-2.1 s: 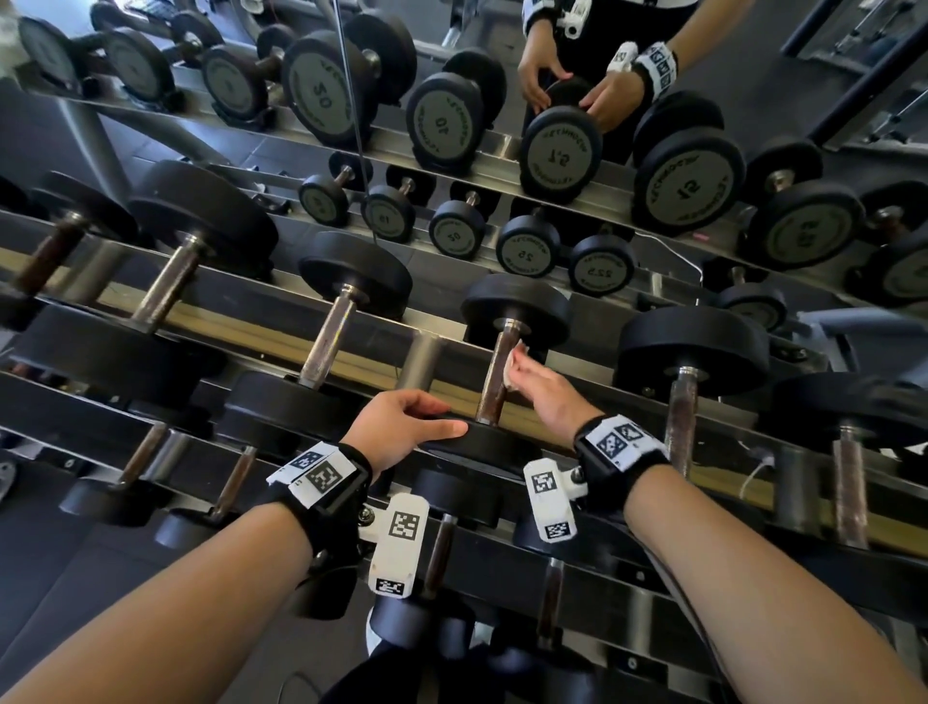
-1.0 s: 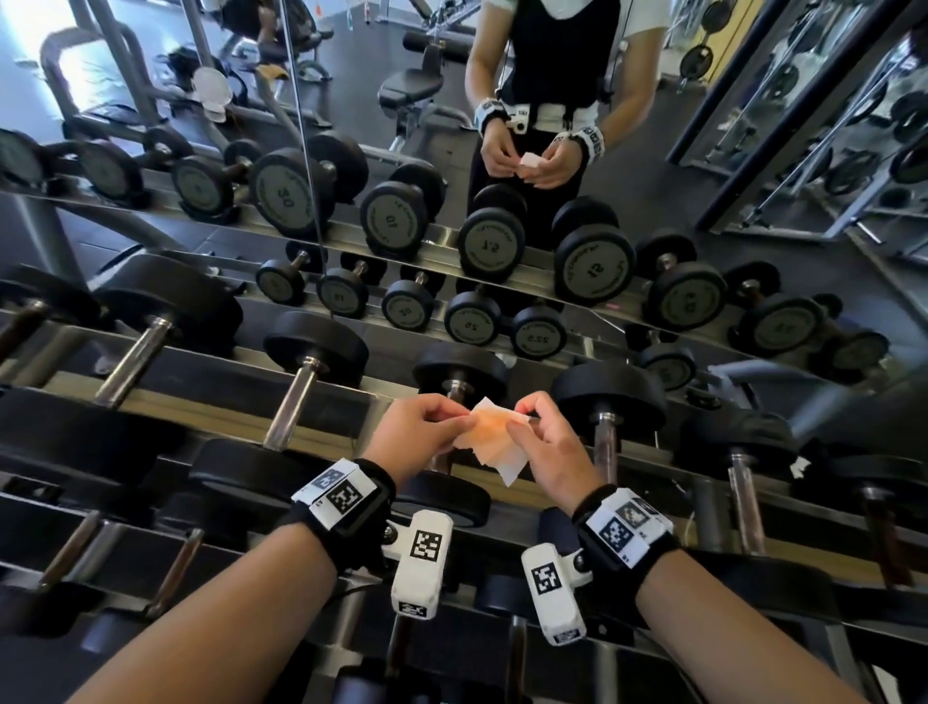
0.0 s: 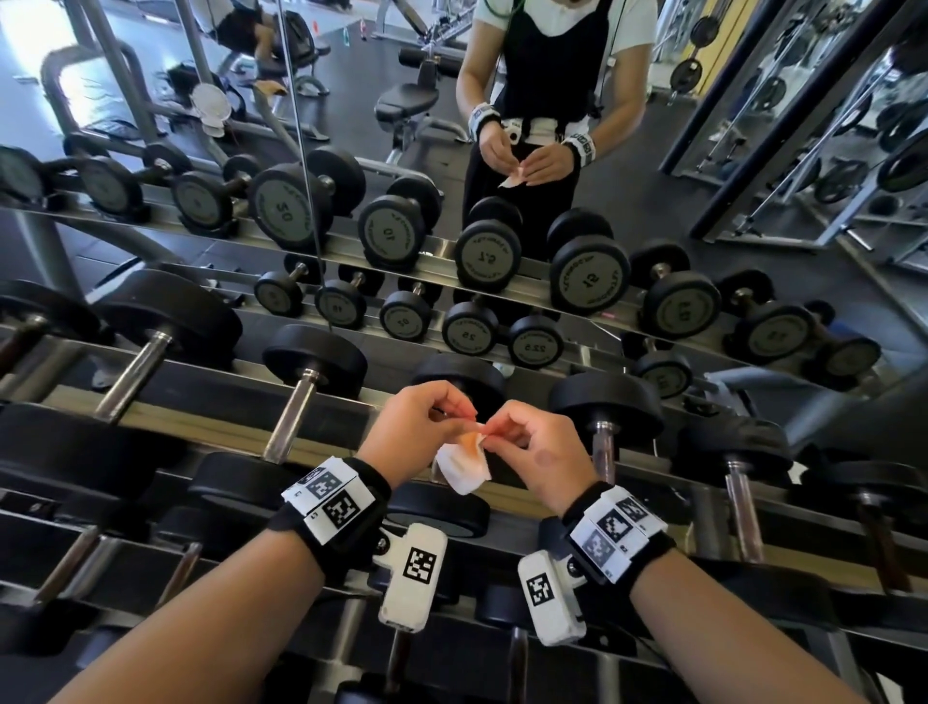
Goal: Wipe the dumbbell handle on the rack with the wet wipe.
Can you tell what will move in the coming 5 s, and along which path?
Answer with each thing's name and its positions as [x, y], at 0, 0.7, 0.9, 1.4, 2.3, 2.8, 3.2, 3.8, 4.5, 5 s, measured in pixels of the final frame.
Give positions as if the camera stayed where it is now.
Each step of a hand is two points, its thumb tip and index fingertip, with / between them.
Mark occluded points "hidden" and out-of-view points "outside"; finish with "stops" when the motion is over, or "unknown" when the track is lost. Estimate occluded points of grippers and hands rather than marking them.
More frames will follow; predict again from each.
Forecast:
white stained wet wipe: [464, 460] [476, 469] [460, 495] [499, 475] [621, 442] [598, 466] [598, 480] [597, 445] [600, 486] [602, 486]
left hand: [476, 428]/[472, 420] [449, 426]/[462, 415] [451, 440]/[464, 428] [485, 474]/[492, 457] [604, 529]/[576, 505] stops
right hand: [480, 442]/[482, 440] [497, 452]/[498, 444] [472, 481]/[478, 485] [506, 471]/[503, 465] [633, 432]/[627, 434] [613, 476]/[585, 459] [622, 485]/[578, 488] [614, 454]/[581, 451] [626, 494]/[593, 495] [627, 483]/[586, 480]

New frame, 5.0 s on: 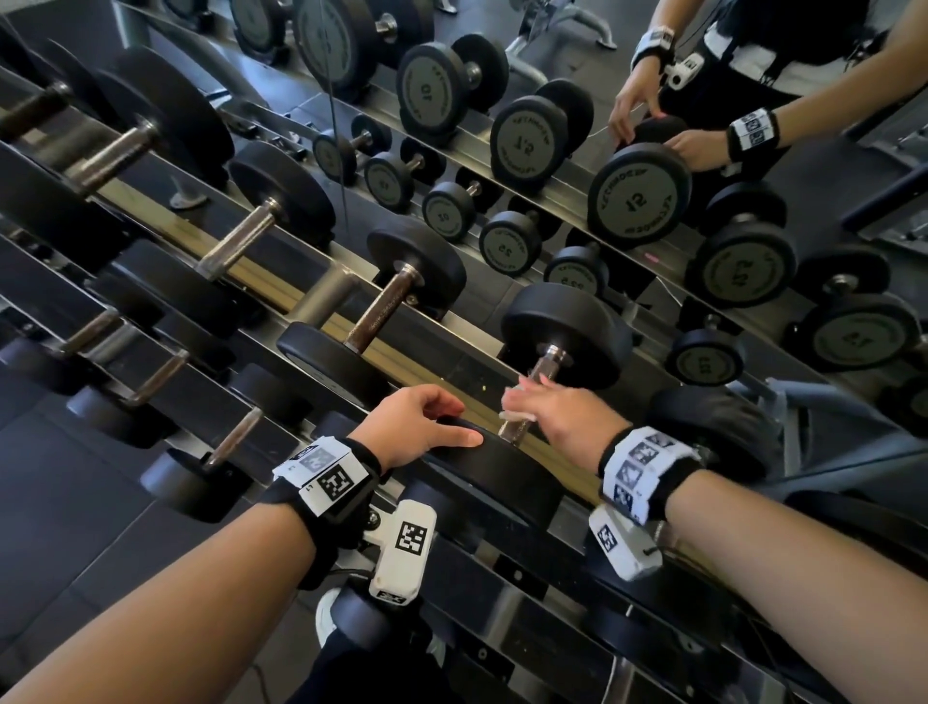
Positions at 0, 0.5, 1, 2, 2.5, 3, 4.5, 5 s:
white stained wet wipe: [516, 408] [576, 406] [541, 399] [553, 414] [584, 397] [549, 431] [532, 370] [502, 374]
right hand: [544, 415]/[502, 397] [607, 397]/[584, 378] [548, 397]/[537, 380] [542, 413]/[533, 403] [580, 380]/[573, 369] [548, 418]/[531, 407] [537, 392]/[512, 386] [517, 381]/[503, 391]

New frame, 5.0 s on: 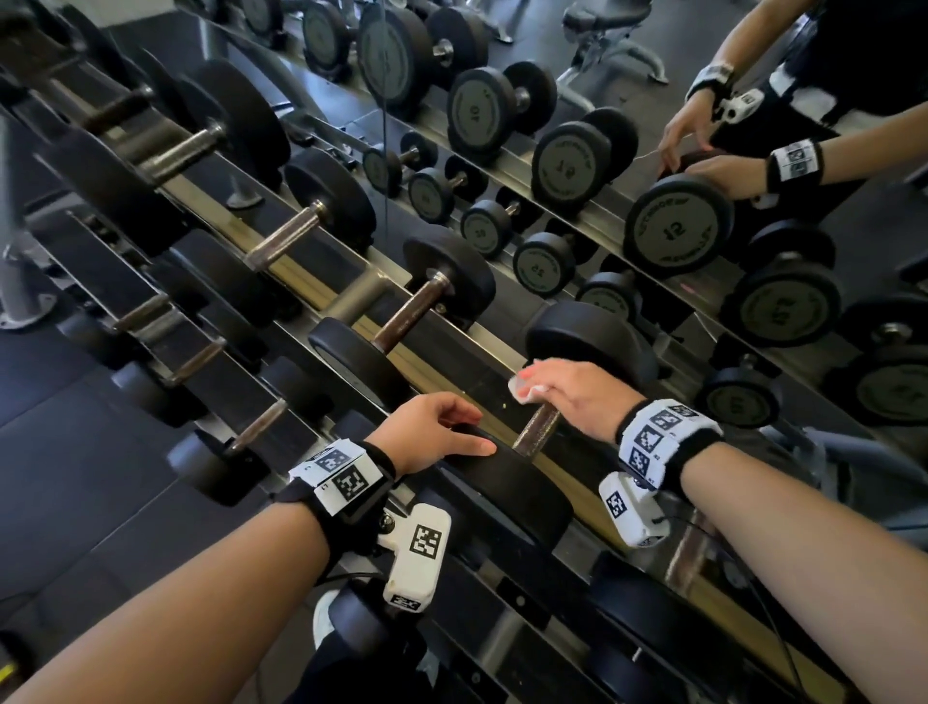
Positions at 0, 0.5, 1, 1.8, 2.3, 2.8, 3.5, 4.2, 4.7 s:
white stained wet wipe: [522, 388] [520, 384] [529, 405] [522, 404] [527, 432] [540, 402] [549, 401] [560, 414] [584, 426]
right hand: [536, 396]/[521, 405] [527, 364]/[513, 382] [530, 403]/[527, 417] [531, 386]/[514, 400] [531, 415]/[514, 428] [547, 418]/[523, 419] [551, 421]/[528, 413] [555, 423]/[546, 410] [589, 426]/[578, 408]

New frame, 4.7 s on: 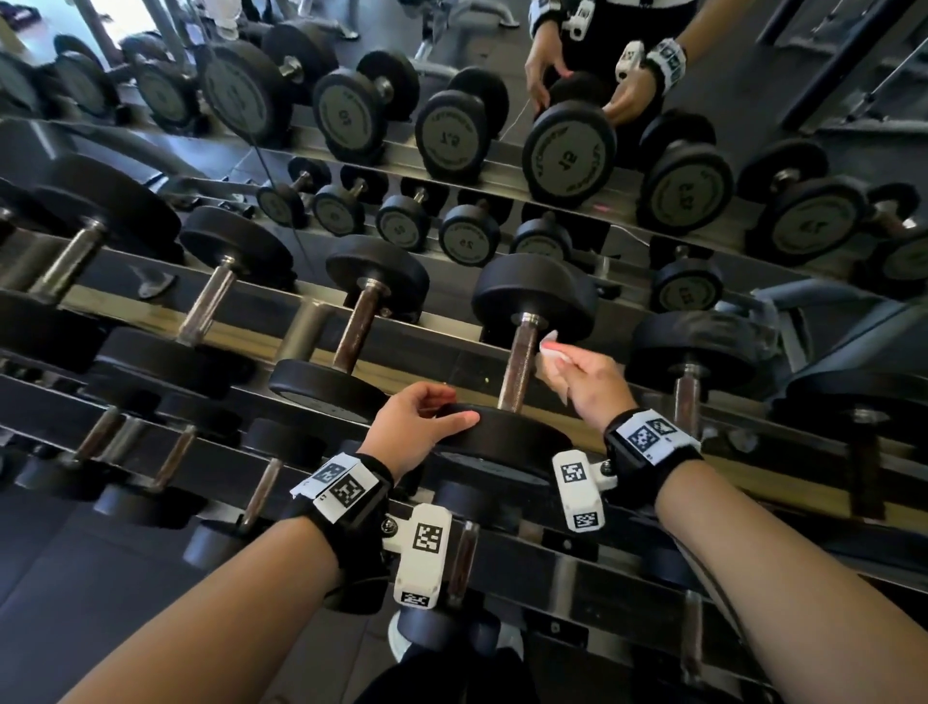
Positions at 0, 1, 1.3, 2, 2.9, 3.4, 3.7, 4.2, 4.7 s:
white stained wet wipe: [551, 363] [671, 414] [763, 423] [706, 434] [708, 465] [712, 436] [754, 414] [695, 392] [682, 426]
left hand: [474, 418]/[456, 393] [595, 408]/[596, 372] [681, 468]/[673, 439] [705, 497]/[650, 460] [697, 495]/[648, 459] [698, 494]/[648, 457] [700, 493]/[649, 459] [692, 489]/[649, 454] [691, 486]/[647, 453]
right hand: [554, 361]/[540, 349] [679, 388]/[655, 388] [781, 402]/[755, 394] [706, 443]/[683, 427] [714, 483]/[698, 474] [709, 448]/[690, 440] [757, 421]/[734, 415] [726, 412]/[689, 396] [708, 441]/[669, 430]

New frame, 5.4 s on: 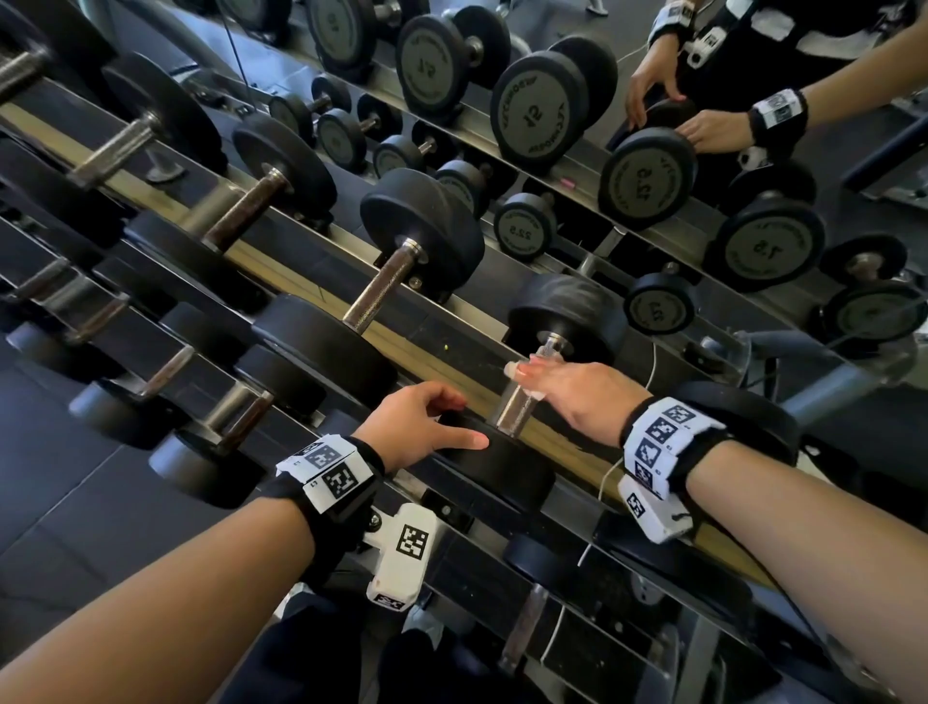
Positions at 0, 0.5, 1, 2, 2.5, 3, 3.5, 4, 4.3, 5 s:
white stained wet wipe: [528, 375] [525, 380] [519, 382] [506, 382] [498, 366] [500, 384] [507, 390] [502, 373] [508, 404] [566, 398]
right hand: [558, 391]/[512, 365] [561, 404]/[510, 372] [548, 398]/[501, 372] [525, 392]/[506, 385] [517, 372]/[493, 372] [507, 357]/[499, 379] [520, 393]/[506, 394] [525, 378]/[498, 376] [515, 420]/[501, 428] [582, 394]/[580, 386]

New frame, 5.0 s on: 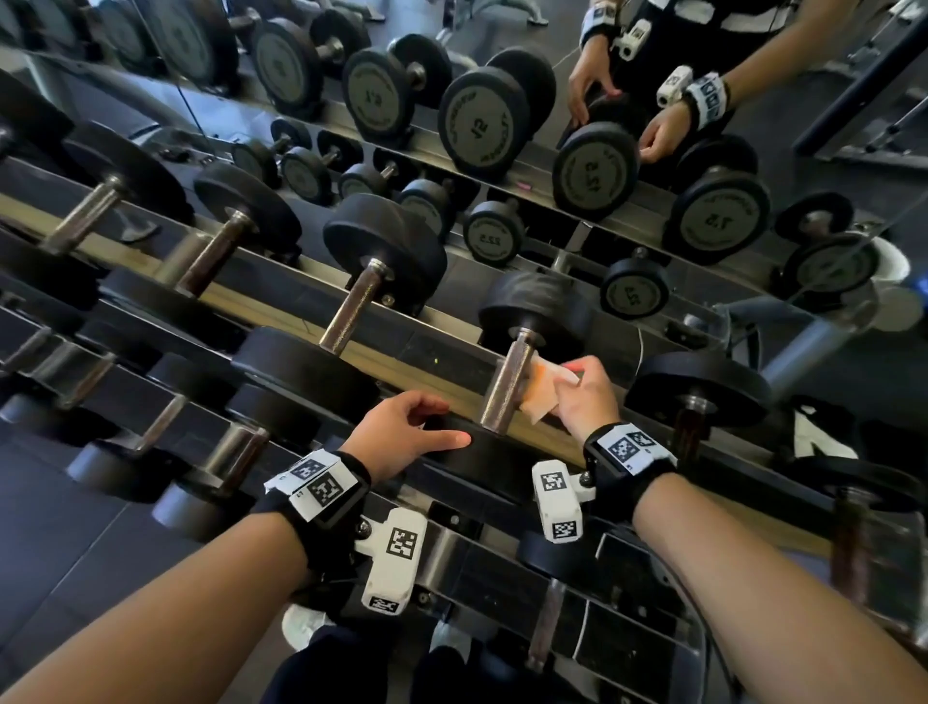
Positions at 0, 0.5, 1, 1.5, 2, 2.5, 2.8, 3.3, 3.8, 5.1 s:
white stained wet wipe: [544, 388] [538, 382] [517, 415] [518, 400] [514, 411] [504, 390] [465, 371] [482, 362] [490, 378] [476, 409]
left hand: [467, 441]/[450, 409] [466, 440]/[448, 409] [467, 441]/[450, 408] [467, 440]/[449, 408] [472, 417]/[471, 368] [495, 375]/[492, 379] [456, 357]/[458, 363] [478, 359]/[489, 356] [499, 382]/[508, 377] [472, 418]/[480, 421]
right hand: [558, 381]/[555, 374] [547, 383]/[540, 360] [510, 420]/[499, 413] [516, 400]/[502, 384] [529, 395]/[526, 395] [508, 362]/[518, 360] [523, 389]/[528, 378] [489, 464]/[506, 436] stops

